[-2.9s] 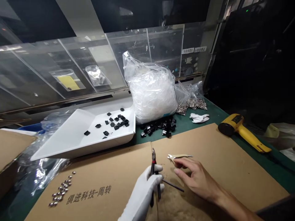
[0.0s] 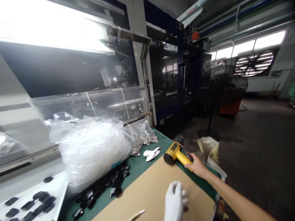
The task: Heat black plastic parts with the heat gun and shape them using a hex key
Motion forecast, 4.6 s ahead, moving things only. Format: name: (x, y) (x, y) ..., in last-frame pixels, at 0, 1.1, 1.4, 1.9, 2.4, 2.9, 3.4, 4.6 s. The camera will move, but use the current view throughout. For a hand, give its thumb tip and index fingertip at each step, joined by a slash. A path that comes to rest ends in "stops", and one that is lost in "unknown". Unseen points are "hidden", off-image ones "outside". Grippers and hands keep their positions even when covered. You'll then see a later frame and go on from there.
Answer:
yellow heat gun: (177, 155) outside outside outside outside outside outside outside
red and black pliers: (188, 155) outside outside outside outside outside outside outside
black plastic part: hidden (130, 206) (120, 216) (122, 218) (128, 214) outside outside outside
left hand: (181, 178)/(181, 187) outside outside outside outside outside outside outside
right hand: (185, 160)/(186, 156) outside outside outside outside outside stops

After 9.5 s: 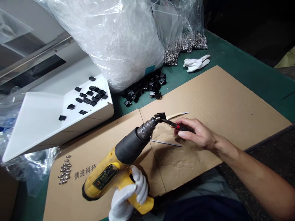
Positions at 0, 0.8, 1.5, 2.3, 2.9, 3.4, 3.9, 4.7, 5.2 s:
yellow heat gun: (117, 165) (119, 164) (119, 164) (122, 166) (126, 168) (126, 167) (125, 166) (267, 62) (253, 67)
red and black pliers: (177, 126) (176, 127) (177, 127) (190, 130) (192, 131) (192, 131) (191, 129) hidden hidden
black plastic part: (160, 117) (161, 117) (161, 119) (173, 125) (176, 126) (176, 126) (175, 124) hidden hidden
left hand: (133, 188)/(137, 182) (133, 188)/(136, 183) (133, 189)/(136, 183) (135, 193)/(138, 185) (138, 193)/(141, 186) (137, 193)/(140, 186) (137, 192)/(140, 184) (293, 57)/(291, 66) (274, 65)/(262, 72)
right hand: (179, 134)/(175, 131) (179, 134)/(173, 131) (181, 136)/(174, 131) (199, 132)/(187, 139) (203, 132)/(190, 141) (202, 132)/(190, 142) (199, 131)/(188, 139) unknown

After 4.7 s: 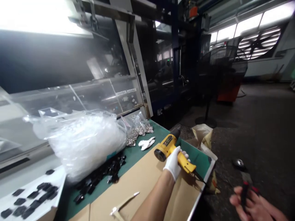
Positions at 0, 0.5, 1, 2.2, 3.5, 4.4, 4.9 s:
yellow heat gun: (171, 149) (177, 146) (178, 152) stops
red and black pliers: hidden hidden (191, 201) outside outside outside outside
black plastic part: hidden hidden (182, 182) outside outside outside outside
small silver metal insert: hidden hidden (182, 181) outside outside outside outside
left hand: (179, 147)/(181, 150) (184, 145)/(184, 147) (163, 206)/outside outside outside outside outside

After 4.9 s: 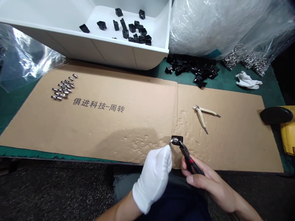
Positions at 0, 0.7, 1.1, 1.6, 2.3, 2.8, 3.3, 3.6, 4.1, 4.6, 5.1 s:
red and black pliers: (188, 158) (183, 158) (183, 159) (193, 157) (198, 153) (198, 149) (200, 151) (195, 150) (190, 152) (187, 152) (195, 150)
metal hex key: (171, 143) (171, 137) (171, 139) (180, 139) (180, 137) (180, 135) (181, 134) (180, 131) (177, 130) (174, 128) (180, 133)
black plastic part: (177, 140) (177, 136) (175, 137) (183, 137) (184, 138) (183, 137) (186, 135) (183, 132) (181, 131) (180, 129) (182, 134)
small silver metal insert: (175, 141) (175, 136) (173, 137) (179, 137) (180, 136) (180, 136) (182, 134) (181, 131) (178, 129) (175, 128) (177, 133)
left hand: (168, 146)/(169, 165) (168, 139)/(174, 164) (167, 139)/(171, 164) (179, 142)/(174, 159) (177, 138)/(178, 141) (177, 140)/(175, 141) (179, 135)/(180, 139) (177, 134)/(176, 146) (174, 132)/(173, 147) (171, 130)/(167, 145) (176, 136)/(168, 142)
right hand: (189, 178)/(184, 170) (179, 186)/(178, 172) (184, 194)/(180, 177) (194, 183)/(190, 173) (204, 169)/(202, 169) (206, 161)/(207, 163) (207, 169)/(204, 166) (204, 178)/(197, 164) (198, 185)/(190, 168) (194, 187)/(185, 169) (202, 166)/(204, 166)

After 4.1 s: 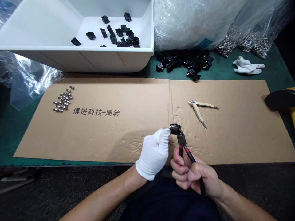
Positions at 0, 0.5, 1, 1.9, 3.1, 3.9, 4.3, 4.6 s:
red and black pliers: (184, 149) (181, 149) (192, 146) (193, 131) (185, 135) (190, 138) (131, 38) (141, 39)
metal hex key: (170, 128) (166, 126) (172, 131) (175, 120) (163, 115) (153, 130) (150, 131) (144, 127)
black plastic part: (175, 129) (173, 127) (177, 131) (178, 123) (174, 117) (177, 119) (103, 9) hidden
small silver metal insert: (173, 127) (169, 126) (174, 130) hidden (168, 117) (164, 134) stops
left hand: (167, 130)/(168, 145) (163, 129)/(162, 144) (169, 134)/(164, 141) (172, 124)/(166, 124) (157, 115)/(157, 124) (148, 136)/(148, 140) (143, 136)/(144, 141) (139, 136)/(144, 131)
right hand: (192, 182)/(185, 165) (187, 184)/(180, 166) (200, 161)/(201, 161) (198, 144)/(202, 144) (190, 158)/(188, 147) (189, 153)/(188, 149) (134, 64)/(140, 67) (142, 59)/(150, 61)

